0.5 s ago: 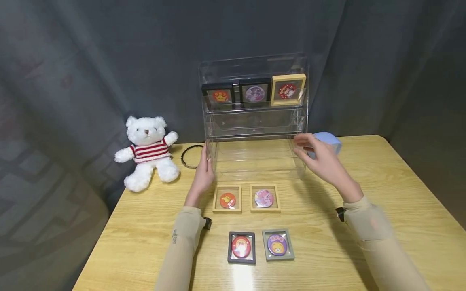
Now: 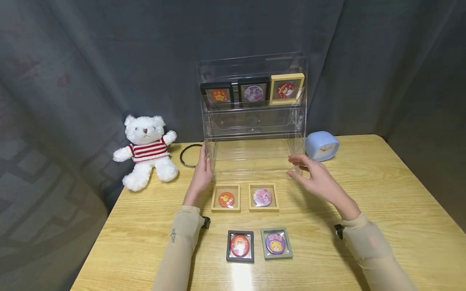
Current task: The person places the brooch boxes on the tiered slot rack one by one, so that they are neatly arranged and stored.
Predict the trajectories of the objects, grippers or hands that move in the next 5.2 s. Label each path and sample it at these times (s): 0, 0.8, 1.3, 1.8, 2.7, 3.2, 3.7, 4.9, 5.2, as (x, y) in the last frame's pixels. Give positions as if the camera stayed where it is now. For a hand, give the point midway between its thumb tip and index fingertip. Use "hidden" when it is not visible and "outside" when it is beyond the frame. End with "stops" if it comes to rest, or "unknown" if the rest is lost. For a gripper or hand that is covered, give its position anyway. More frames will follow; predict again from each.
yellow brooch box with pink badge: (263, 197) (263, 197) (262, 197) (263, 197) (265, 196) (268, 194) (271, 187) (273, 147) (274, 138)
right hand: (293, 165) (280, 193) (275, 199) (275, 200) (278, 187) (280, 183) (282, 176) (285, 134) (288, 125)

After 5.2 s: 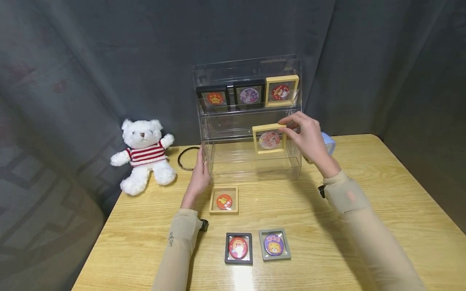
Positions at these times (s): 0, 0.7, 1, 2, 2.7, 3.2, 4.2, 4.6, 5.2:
yellow brooch box with pink badge: (269, 139) (278, 113) (277, 106) (278, 111) (279, 117) stops
right hand: (283, 126) (294, 101) (295, 94) (294, 98) (293, 105) (294, 107) (298, 105) (288, 106) (265, 127)

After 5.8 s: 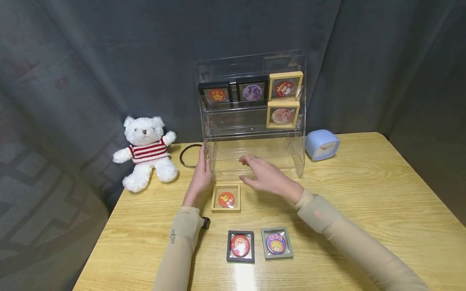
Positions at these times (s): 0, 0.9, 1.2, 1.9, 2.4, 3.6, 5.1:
yellow brooch box with orange-red badge: (226, 198) (226, 198) (226, 199) (230, 198) (234, 195) (240, 169) (251, 112)
right hand: (242, 170) (230, 197) (232, 198) (240, 198) (243, 196) (250, 157) (264, 101)

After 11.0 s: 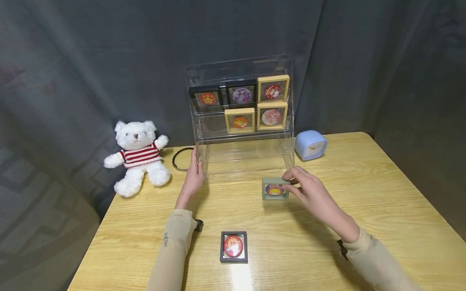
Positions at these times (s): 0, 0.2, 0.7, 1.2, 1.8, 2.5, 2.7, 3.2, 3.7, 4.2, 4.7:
green brooch box with purple badge: (275, 189) (278, 173) (279, 141) (275, 132) (274, 139) (273, 143) stops
right hand: (286, 186) (290, 170) (291, 135) (287, 128) (285, 134) (284, 138) (283, 138) (284, 138) (283, 137) (266, 152) (244, 197)

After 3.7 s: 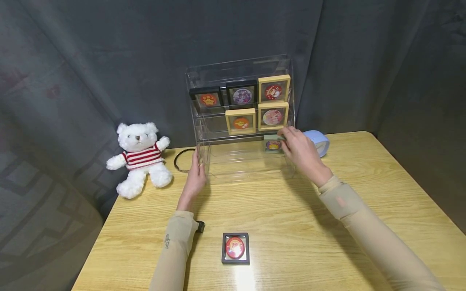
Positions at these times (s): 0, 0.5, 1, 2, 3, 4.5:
black brooch box with red badge: (235, 248) (235, 248) (235, 248) (234, 248) (235, 238) (249, 144)
right hand: (284, 138) (267, 153) (245, 198) (242, 252) (244, 242) (257, 141)

